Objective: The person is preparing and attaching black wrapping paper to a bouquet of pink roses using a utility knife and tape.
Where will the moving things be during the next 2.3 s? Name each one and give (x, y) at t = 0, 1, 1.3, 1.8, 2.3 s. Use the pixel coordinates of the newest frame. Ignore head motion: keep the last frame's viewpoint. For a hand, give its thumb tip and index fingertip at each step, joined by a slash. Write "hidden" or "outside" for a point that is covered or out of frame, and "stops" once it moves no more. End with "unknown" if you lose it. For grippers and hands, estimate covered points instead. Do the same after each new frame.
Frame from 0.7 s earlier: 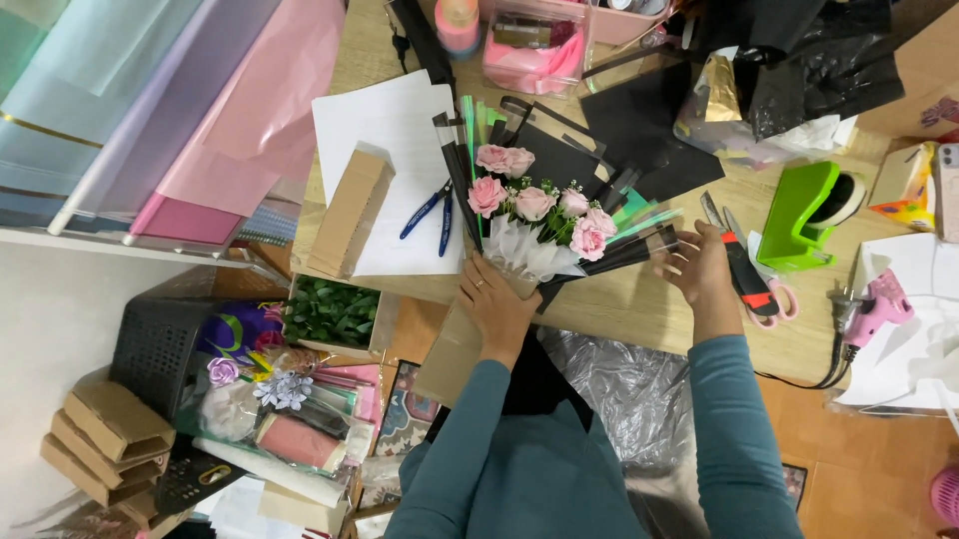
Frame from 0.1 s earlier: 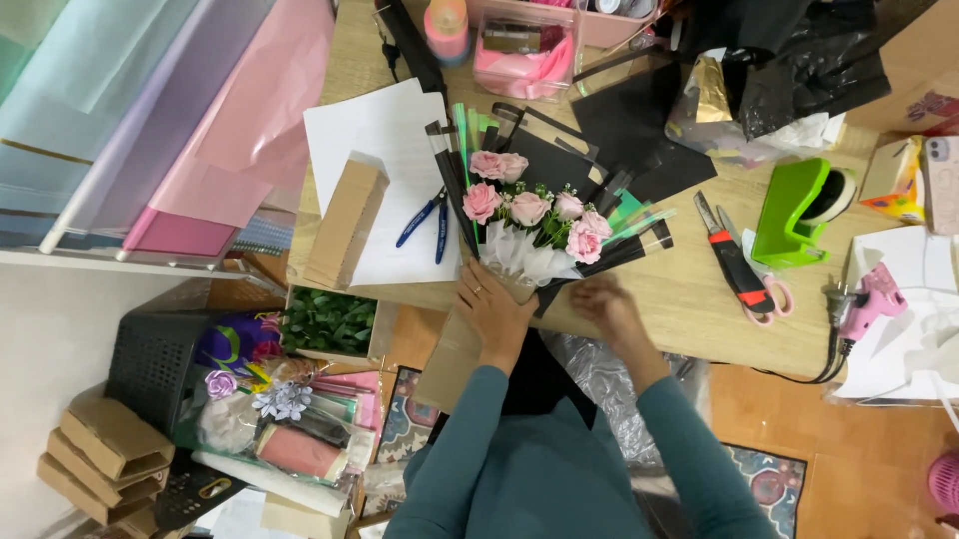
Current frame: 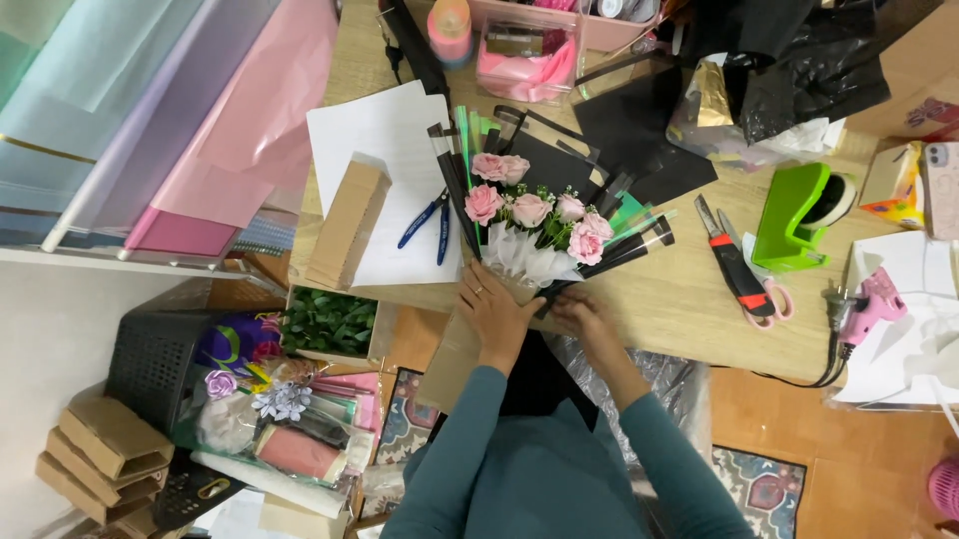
pink rose bouquet in black wrapping: (521, 246) (573, 230) (574, 231) (572, 230) (567, 235)
left hand: (545, 305)/(475, 262) (579, 309)/(556, 274) (564, 311)/(555, 270) (545, 324)/(552, 293) (590, 306)/(615, 291)
right hand: (567, 304)/(568, 289) (614, 247)/(618, 230) (616, 246)/(620, 233) (610, 235)/(640, 229) (624, 256)/(635, 247)

